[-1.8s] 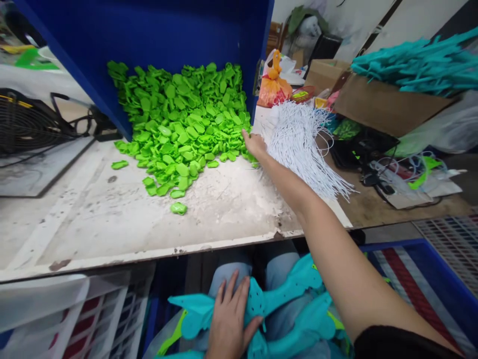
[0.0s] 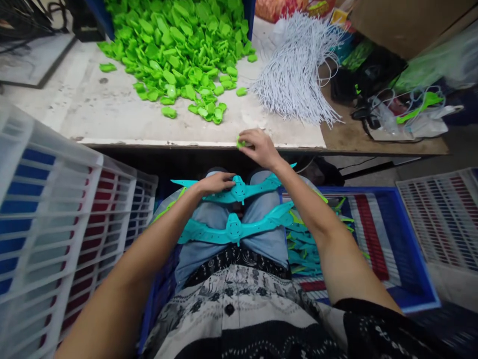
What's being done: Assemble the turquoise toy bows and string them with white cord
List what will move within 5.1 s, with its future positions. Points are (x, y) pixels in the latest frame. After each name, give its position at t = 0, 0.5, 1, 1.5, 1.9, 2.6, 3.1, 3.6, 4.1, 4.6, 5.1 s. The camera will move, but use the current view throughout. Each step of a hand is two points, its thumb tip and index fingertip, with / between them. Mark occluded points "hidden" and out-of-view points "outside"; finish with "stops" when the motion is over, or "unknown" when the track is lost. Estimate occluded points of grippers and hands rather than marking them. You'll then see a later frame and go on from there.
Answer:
small green plastic cap: (240, 144) (238, 190) (237, 191) (237, 188) (238, 189) (238, 189) (238, 189) (238, 189) (239, 190) hidden hidden
small green plastic cap: hidden hidden hidden hidden (243, 131) (235, 233) stops
small green plastic cap: hidden hidden hidden hidden hidden hidden hidden hidden hidden (237, 115) (250, 130)
left hand: (237, 184)/(239, 178) (242, 183)/(240, 184) (241, 184)/(239, 184) (226, 186)/(226, 181) (239, 224)/(236, 210) (234, 210)/(236, 218) (238, 229)/(237, 224) (237, 227)/(236, 224) (229, 208)/(233, 198) (237, 188)/(233, 190) (239, 184)/(237, 183)
right hand: (240, 151)/(236, 148) (238, 193)/(236, 184) (235, 187)/(233, 176) (225, 116)/(221, 116) (246, 126)/(249, 127) (239, 240)/(233, 235) (233, 238)/(235, 224) (230, 239)/(231, 215) (234, 126)/(229, 122) (237, 112)/(232, 109) (256, 130)/(249, 128)

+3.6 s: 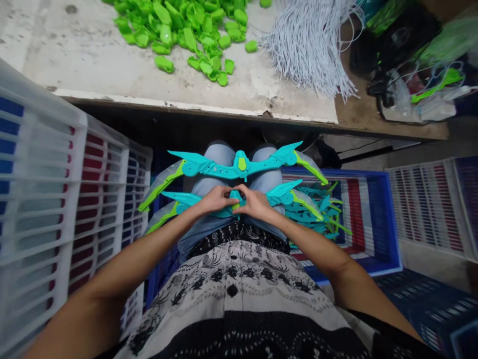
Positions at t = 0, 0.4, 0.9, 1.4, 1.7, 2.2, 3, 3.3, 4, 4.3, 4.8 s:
small green plastic cap: hidden hidden (245, 78) (260, 96) (261, 100) (264, 106) (248, 167) (248, 167) (248, 163) stops
left hand: (241, 202)/(238, 200) (234, 182)/(237, 173) (243, 162)/(237, 164) (245, 158)/(241, 157) (245, 158)/(244, 153) (247, 156)/(245, 154) (251, 159)/(245, 156) (251, 161)/(245, 155) (249, 202)/(246, 186) (240, 218)/(246, 194) (250, 209)/(243, 183)
right hand: (233, 214)/(233, 191) (242, 89)/(236, 85) (245, 73)/(240, 70) (266, 97)/(258, 94) (263, 106)/(256, 107) (261, 110)/(258, 105) (245, 171)/(247, 163) (243, 172)/(248, 153) (210, 68)/(206, 57) (232, 54)/(228, 60) (253, 86)/(260, 83)

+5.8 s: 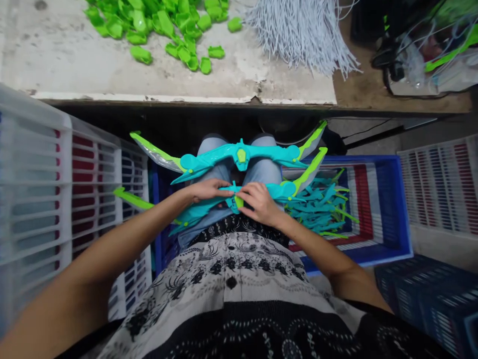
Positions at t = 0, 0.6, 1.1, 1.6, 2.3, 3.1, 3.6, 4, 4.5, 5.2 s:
turquoise toy bow: (236, 196) (236, 196) (238, 207) (237, 200) stops
small green plastic cap: hidden hidden hidden hidden hidden (239, 150) (239, 150) (238, 151) (236, 152) (228, 148)
left hand: (237, 194)/(235, 198) (238, 201)/(236, 194) (235, 211)/(242, 198) (235, 197)/(239, 179) (221, 160)/(221, 144) (224, 157)/(225, 154) (237, 149)/(231, 134) (208, 140)/(210, 125) (207, 166)/(215, 156) (308, 165)/(308, 165)
right hand: (240, 208)/(235, 196) (232, 209)/(235, 184) (253, 175)/(250, 165) (303, 67)/(303, 70) (311, 65)/(312, 65) (306, 72)/(308, 71) (327, 159)/(331, 154) unknown

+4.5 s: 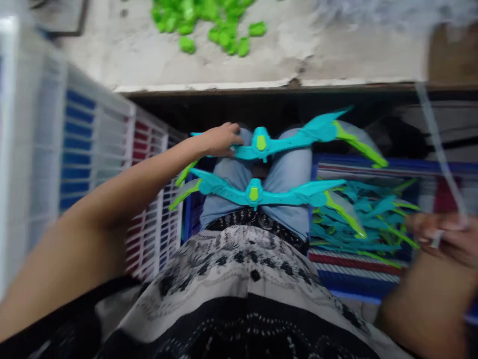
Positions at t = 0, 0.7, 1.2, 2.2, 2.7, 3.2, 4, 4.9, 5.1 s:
white cord: hidden (405, 134) (397, 130) (311, 163) (258, 163) (264, 164) (276, 166) stops
white cord: hidden hidden hidden (381, 136) (384, 119) (419, 75) (379, 165) (284, 214) (273, 220)
left hand: (231, 154)/(240, 146) (351, 164)/(350, 164) (364, 169)/(370, 169) (283, 153)/(273, 160) (196, 160)/(201, 163) unknown

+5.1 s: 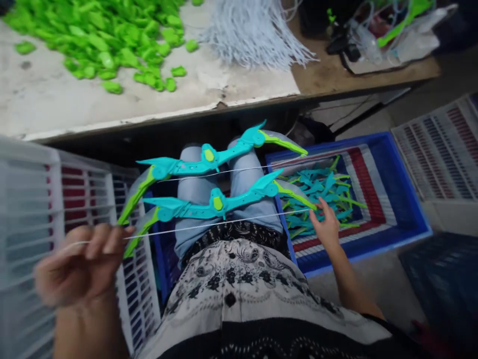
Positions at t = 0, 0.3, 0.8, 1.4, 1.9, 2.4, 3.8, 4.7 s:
turquoise toy bow: (217, 203) (215, 206) (221, 213) (228, 212) (211, 223) (195, 246) (150, 259) (194, 247)
white cord: (241, 218) (227, 232) (231, 263) (207, 233) (204, 236) (202, 242) (206, 246) (212, 238)
right hand: (311, 211)/(319, 198) (242, 206)/(236, 196) (206, 220)/(197, 204) (209, 216)/(204, 201) (208, 216)/(201, 202) (82, 215)/(95, 212) (36, 213)/(27, 213) (45, 208)/(55, 214)

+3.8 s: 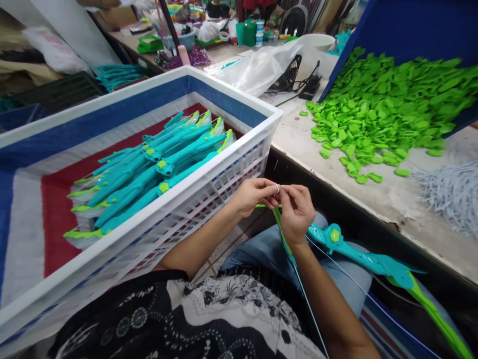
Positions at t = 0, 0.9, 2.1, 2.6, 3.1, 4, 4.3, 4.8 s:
turquoise toy bow: (334, 238) (334, 238) (338, 244) (339, 241) (348, 255) (343, 249) stops
turquoise toy bow: (297, 274) (324, 308) (312, 310) stops
white cord: (373, 302) (373, 302) (373, 302) (385, 300) (361, 260) (335, 236) stops
white cord: (310, 309) (307, 304) (246, 275) (248, 260) stops
left hand: (283, 187)/(277, 191) (283, 195)/(277, 192) (238, 223)/(236, 222) (296, 218)/(298, 218) (298, 201)/(293, 200) (293, 178)/(289, 178) (295, 178)/(290, 177) (298, 176)/(290, 177)
right hand: (282, 191)/(279, 188) (283, 192)/(278, 194) (313, 233)/(318, 226) (310, 234)/(318, 226) (333, 244)/(325, 235) stops

